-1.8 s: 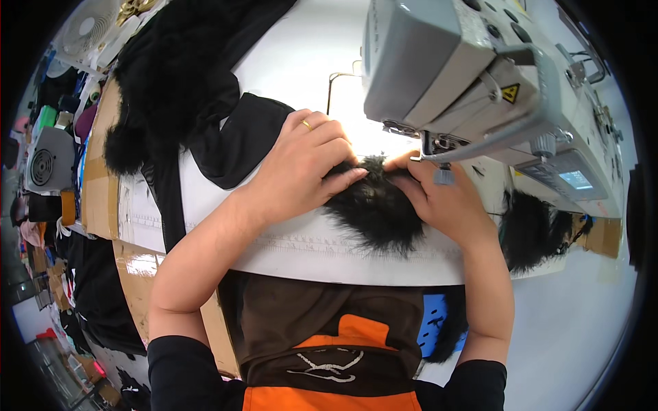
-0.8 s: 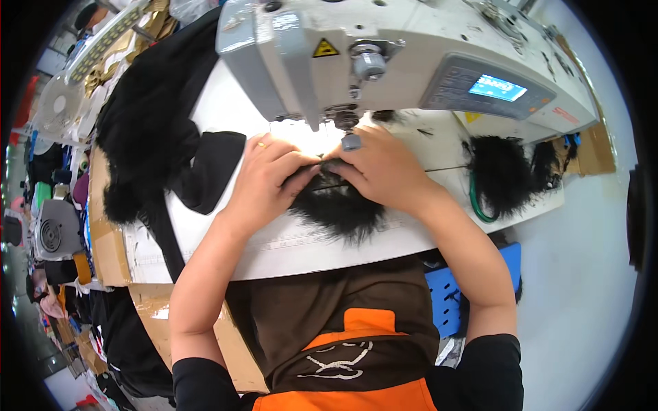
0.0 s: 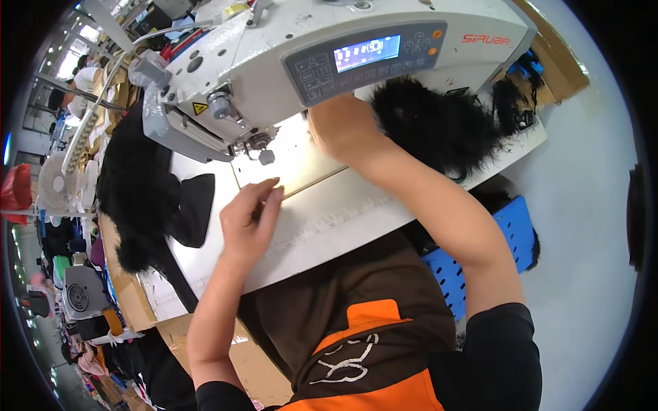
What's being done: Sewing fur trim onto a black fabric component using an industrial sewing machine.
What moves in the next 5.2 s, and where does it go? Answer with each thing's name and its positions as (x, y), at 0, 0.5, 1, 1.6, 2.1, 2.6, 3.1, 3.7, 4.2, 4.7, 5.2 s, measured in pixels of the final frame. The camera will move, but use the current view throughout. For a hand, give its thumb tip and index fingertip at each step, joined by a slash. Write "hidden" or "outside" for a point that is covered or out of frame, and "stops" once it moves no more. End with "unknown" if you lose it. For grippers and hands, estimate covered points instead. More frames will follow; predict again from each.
black fur trim strip: (307, 116) (305, 228) (285, 251) (278, 243) (276, 228) (277, 215) (278, 212) (283, 216) (284, 214) (288, 200) (289, 200)
left hand: (279, 193)/(277, 182) (310, 179)/(296, 157) (263, 206)/(274, 197) (275, 219)/(262, 176) (256, 194)/(256, 185) (272, 187)/(271, 182) (264, 194)/(265, 184) (268, 187)/(266, 182) (272, 183)/(268, 177) (263, 169)/(261, 165) (266, 168)/(261, 165)
right hand: (313, 125)/(324, 116) (353, 293)/(339, 285) (346, 228)/(328, 217) (290, 205)/(291, 195) (302, 179)/(284, 163) (298, 170)/(288, 167) (297, 168)/(296, 161) (297, 172)/(296, 163) (298, 170)/(299, 161) (321, 158)/(306, 156) (328, 164)/(317, 159)

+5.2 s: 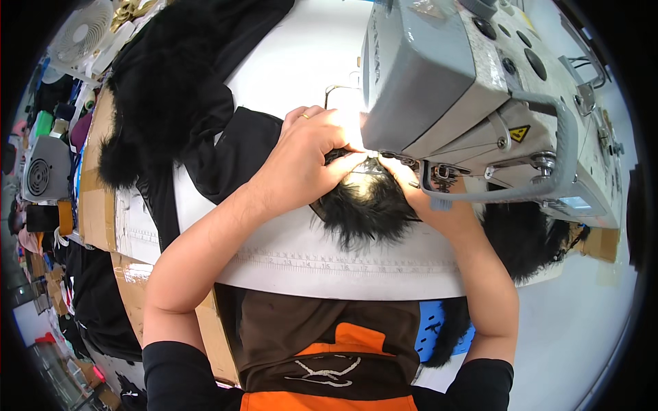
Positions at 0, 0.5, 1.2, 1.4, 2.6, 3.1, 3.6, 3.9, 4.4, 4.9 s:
black fur trim strip: (365, 213) (364, 208) (368, 203) (367, 203) (365, 290) (344, 323) (337, 309) (344, 285) (381, 263) (386, 251)
black long-sleeved garment with fur collar: (178, 89) (178, 89) (178, 89) (178, 89) (178, 89) (178, 89) (178, 89) (165, 91) (155, 106) (162, 118)
left hand: (355, 158)/(351, 151) (356, 158)/(350, 152) (356, 152)/(351, 147) (356, 152)/(351, 146) (347, 273)/(350, 260) (336, 309)/(335, 295) (332, 220)/(325, 208) (305, 170)/(291, 154) (257, 288)/(257, 275) (244, 284)/(240, 273)
right hand: (402, 187)/(394, 174) (399, 194)/(392, 183) (417, 181)/(409, 159) (428, 178)/(431, 173) (381, 270)/(375, 258) (356, 308)/(358, 298) (360, 306)/(358, 300) (374, 294)/(373, 285) (417, 268)/(412, 247) (421, 257)/(420, 237)

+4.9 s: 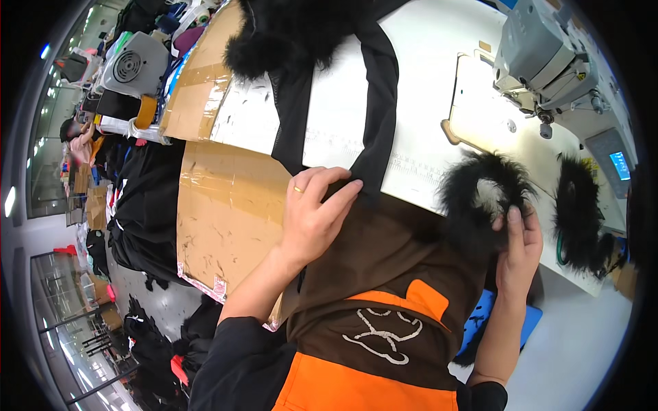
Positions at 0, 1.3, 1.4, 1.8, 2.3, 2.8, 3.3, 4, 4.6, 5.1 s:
black fur trim strip: (483, 200) (434, 117) (443, 123) (447, 129) (432, 155) (421, 160) (430, 152) (416, 164) (434, 165) (425, 145)
black long-sleeved garment with fur collar: (314, 31) (333, 12) (331, 13) (326, 18) (327, 24) (321, 23) (323, 24) (319, 20) (326, 26) (320, 27)
left hand: (349, 196)/(356, 178) (434, 152)/(444, 108) (429, 149)/(446, 105) (418, 150)/(445, 109) (436, 142)/(458, 99) (392, 141)/(408, 121) (414, 177)/(416, 156) (428, 107)/(438, 99) (426, 155)/(449, 138) (414, 182)/(414, 164)
right hand: (511, 211)/(511, 196) (460, 165)/(466, 147) (459, 169)/(465, 152) (444, 184)/(448, 166) (436, 201)/(433, 180) (452, 197)/(450, 188) (444, 195)/(444, 188) (438, 203)/(437, 196) (445, 188)/(443, 173) (441, 184)/(441, 169)

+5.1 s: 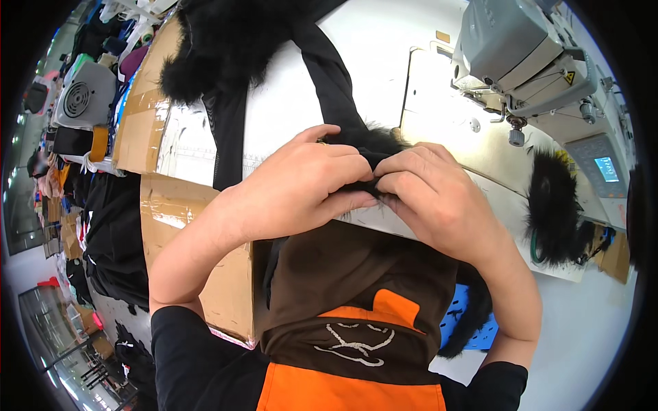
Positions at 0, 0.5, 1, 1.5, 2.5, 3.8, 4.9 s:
black fur trim strip: (372, 159) (370, 168) (372, 168) (373, 169) (377, 152) (435, 140) (429, 88)
black long-sleeved garment with fur collar: (247, 39) (253, 37) (254, 33) (251, 37) (262, 24) outside (271, 16)
left hand: (363, 202)/(361, 182) (357, 191)/(358, 180) (347, 183)/(352, 172) (346, 187)/(352, 175) (329, 201)/(345, 196) (407, 134)/(419, 132) (412, 136)/(420, 126)
right hand: (394, 200)/(391, 187) (390, 197)/(393, 187) (389, 193)/(394, 174) (385, 194)/(388, 174) (390, 219)/(391, 208) (451, 145)/(451, 134) (459, 152)/(449, 130)

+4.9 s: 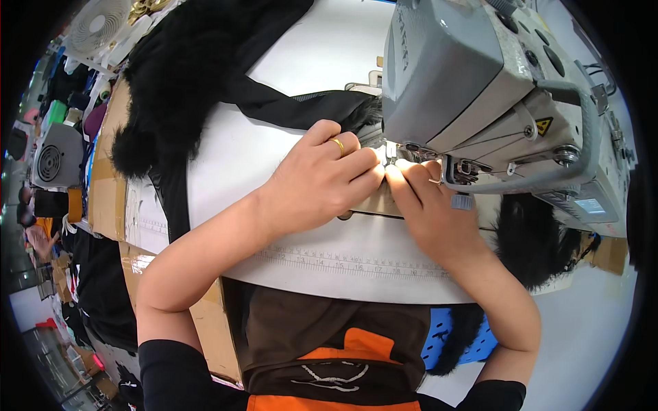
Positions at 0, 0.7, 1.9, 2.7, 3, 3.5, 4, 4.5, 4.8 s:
black fur trim strip: (372, 128) (377, 159) (386, 163) (391, 160) (390, 160) (390, 184) (375, 173) (371, 187) (376, 178)
black long-sleeved garment with fur collar: (195, 82) (199, 79) (199, 76) (199, 75) (198, 75) (200, 75) (202, 74) (203, 73) (207, 69)
left hand: (357, 187)/(364, 176) (364, 190)/(368, 180) (364, 182)/(369, 173) (365, 177)/(364, 169) (366, 176)/(363, 169) (359, 186)/(376, 174) (335, 159)/(339, 159) (339, 177)/(341, 176) (335, 168)/(340, 165)
right hand: (413, 192)/(399, 171) (404, 201)/(391, 180) (409, 186)/(408, 164) (409, 187)/(414, 177) (404, 184)/(408, 170) (400, 190)/(396, 169) (410, 185)/(396, 174) (404, 189)/(391, 177) (400, 189)/(403, 177)

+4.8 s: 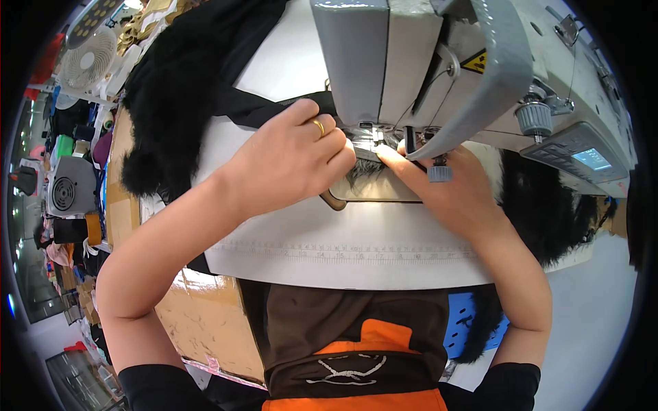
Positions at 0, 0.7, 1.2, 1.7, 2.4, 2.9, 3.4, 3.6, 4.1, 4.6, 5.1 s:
black fur trim strip: (366, 166) (380, 161) (378, 179) (380, 174) (389, 152) (389, 149) (389, 149) (387, 149) (392, 183) (379, 176) (373, 195)
left hand: (325, 162)/(328, 158) (337, 165)/(342, 155) (338, 182)/(343, 170) (336, 169)/(338, 163) (339, 165)/(340, 167) (341, 155)/(336, 161) (343, 155)/(336, 163) (344, 153)/(339, 160) (357, 198)/(363, 186) (334, 161)/(343, 156) (327, 198)/(326, 193)
right hand: (393, 174)/(394, 162) (411, 164)/(417, 159) (415, 179)/(408, 174) (418, 174)/(406, 162) (432, 170)/(430, 160) (435, 168)/(435, 160) (433, 162)/(433, 158) (428, 160)/(429, 149) (413, 194)/(388, 173) (412, 186)/(392, 171) (402, 198)/(382, 188)

